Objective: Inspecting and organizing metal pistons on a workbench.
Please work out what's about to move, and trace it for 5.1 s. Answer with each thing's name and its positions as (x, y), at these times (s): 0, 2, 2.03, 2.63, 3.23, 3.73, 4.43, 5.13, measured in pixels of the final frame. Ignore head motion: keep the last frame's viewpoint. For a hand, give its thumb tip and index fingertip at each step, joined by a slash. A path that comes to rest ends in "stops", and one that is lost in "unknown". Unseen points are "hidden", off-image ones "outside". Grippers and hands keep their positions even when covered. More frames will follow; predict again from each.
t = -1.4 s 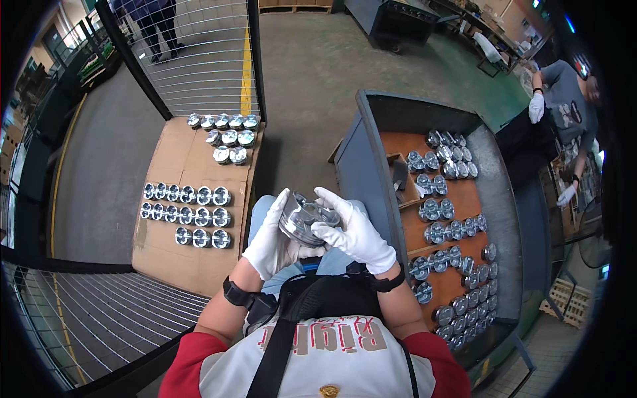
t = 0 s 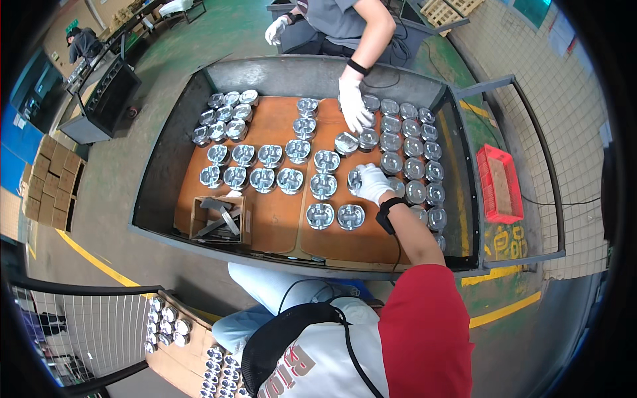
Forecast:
silver metal piston: (395, 187) (186, 341) (187, 343) (206, 331) (210, 324) (209, 320) (204, 326) (203, 334)
left hand: (232, 326)/(239, 325) (177, 371)/(168, 348) (177, 374)/(168, 351) (193, 348)/(197, 332) (189, 356)/(190, 342) (191, 360)/(193, 344) (178, 363)/(177, 352) (191, 368)/(185, 354)
right hand: (353, 187)/(359, 169) (213, 374)/(150, 363) (214, 377)/(153, 367) (195, 333)/(191, 332) (202, 329)/(197, 332) (195, 332)/(200, 335) (204, 337)/(211, 343) (197, 340)/(215, 347)

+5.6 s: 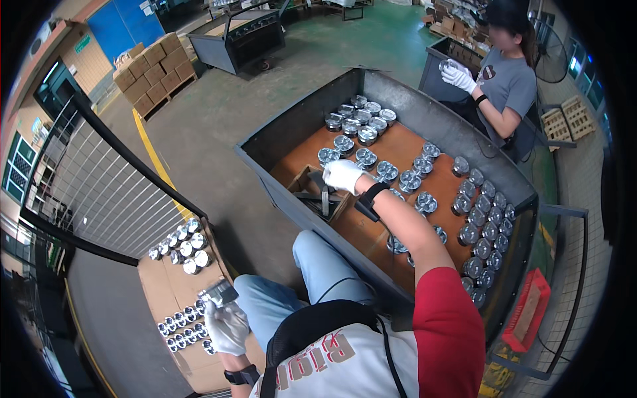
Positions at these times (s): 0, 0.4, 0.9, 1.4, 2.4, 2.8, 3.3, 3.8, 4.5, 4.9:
silver metal piston: (219, 295) (229, 313) (235, 301) (235, 308) (226, 259) (188, 253) (210, 270) (194, 264) (176, 261) (179, 299)
black marker pen: (325, 200) (300, 202) (306, 201) (299, 221) (267, 315) (278, 286) (236, 313) (264, 331) (237, 277) (320, 158)
left hand: (208, 301)/(216, 305) (213, 315)/(223, 317) (218, 310)/(222, 322) (222, 312)/(228, 311) (197, 280)/(211, 282) (162, 281)/(173, 284) (174, 302)/(186, 305) (166, 292)/(174, 301) (156, 290)/(168, 286) (166, 307)/(180, 308)
right hand: (326, 178)/(329, 182) (313, 218)/(313, 217) (299, 216)/(302, 217) (317, 212)/(319, 214) (263, 331)/(261, 324) (287, 298)/(280, 292) (217, 298)/(203, 298) (242, 326)/(233, 321) (228, 263)/(225, 280) (310, 152)/(318, 160)

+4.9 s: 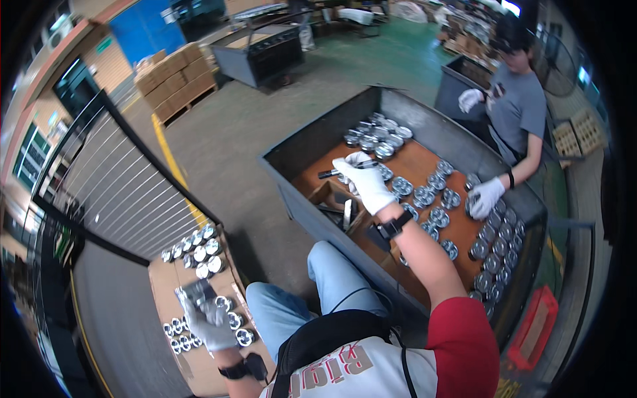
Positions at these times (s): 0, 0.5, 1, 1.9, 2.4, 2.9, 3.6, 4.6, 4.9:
silver metal piston: (196, 295) (251, 284) (322, 209) (538, 351) outside (528, 367) (550, 311) stops
silver metal piston: (475, 298) (475, 298) (475, 298) (475, 298) (475, 298) (475, 298) (475, 298) (470, 304) (460, 296)
black marker pen: (345, 169) (346, 195) hidden hidden hidden (350, 208) stops
left hand: (182, 301)/(197, 303) (238, 288)/(248, 285) (345, 228)/(357, 207) (357, 237)/(346, 220) (362, 236)/(344, 231) (349, 226)/(336, 229) (355, 230)/(343, 234) (371, 245)/(356, 251) (365, 242)/(351, 248)
right hand: (337, 164)/(343, 171) (349, 197)/(349, 193) (394, 220)/(383, 216) (550, 363)/(551, 361) (405, 393)/(408, 393) (523, 381)/(527, 378) unknown

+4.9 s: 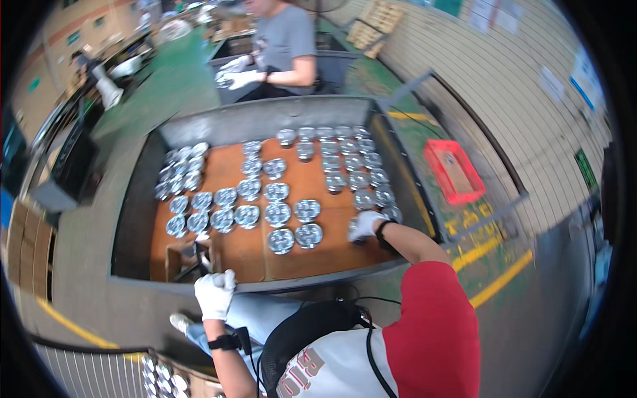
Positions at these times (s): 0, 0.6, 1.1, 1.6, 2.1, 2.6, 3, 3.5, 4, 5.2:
silver metal piston: (357, 230) (186, 327) (209, 360) (213, 360) (210, 365) (216, 369) (211, 372) (204, 384) outside (215, 377)
left hand: (232, 271)/(228, 285) (162, 335)/(167, 301) (183, 366)/(184, 336) (184, 368)/(187, 332) (180, 367)/(189, 338) (189, 363)/(193, 345) (183, 377)/(185, 360) (176, 386)/(175, 372) outside/(174, 397) (228, 397)/(193, 365)
right hand: (358, 237)/(358, 236) (203, 336)/(168, 298) (231, 353)/(217, 345) (237, 362)/(216, 346) (232, 360)/(193, 349) (238, 361)/(199, 348) (305, 308)/(307, 308) (291, 322)/(287, 330) (270, 355)/(258, 355) (236, 379)/(200, 371)

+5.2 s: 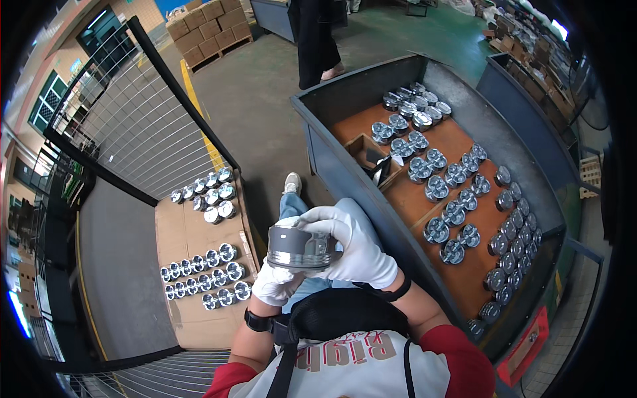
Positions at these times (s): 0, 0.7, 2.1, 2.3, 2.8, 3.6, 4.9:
silver metal piston: (300, 247) (295, 250) (280, 260) (275, 264) (274, 262) (279, 254) (412, 192)
left hand: (291, 272)/(291, 219) (327, 273)/(261, 216) (277, 282)/(279, 231) (274, 288)/(276, 228) (276, 280)/(266, 228) (268, 286)/(271, 228) (302, 270)/(306, 262)
right hand: (309, 268)/(305, 230) (323, 262)/(306, 222) (310, 274)/(297, 238) (307, 297)/(294, 232) (306, 290)/(289, 230) (302, 282)/(293, 221) (409, 206)/(420, 163)

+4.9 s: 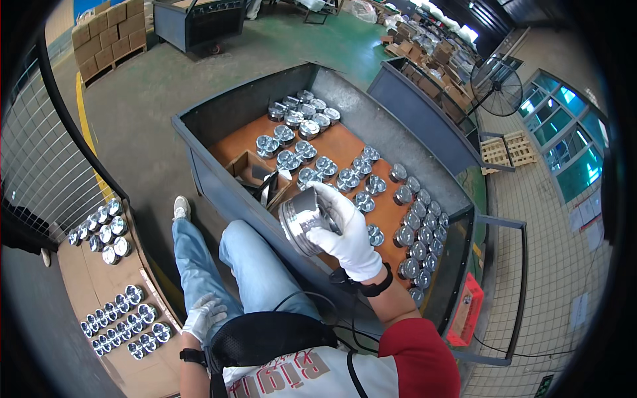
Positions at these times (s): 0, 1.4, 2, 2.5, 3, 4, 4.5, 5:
silver metal piston: (307, 221) (390, 266) (375, 268) stops
silver metal piston: (408, 268) (408, 268) (408, 268) (410, 267) (404, 235) (233, 266) (206, 263) (217, 266)
left hand: (212, 303)/(213, 294) (194, 301)/(200, 291) (194, 304)/(200, 292) (194, 299)/(198, 289) (216, 298)/(216, 289) (237, 288)/(232, 270) (193, 265)/(204, 271) (199, 270)/(221, 265)
right hand: (306, 233)/(312, 184) (378, 275)/(388, 263) (363, 282)/(369, 266) (396, 270)/(417, 260) (392, 236)/(405, 225) (239, 233)/(209, 229) (229, 257)/(217, 259) (233, 254)/(223, 259)

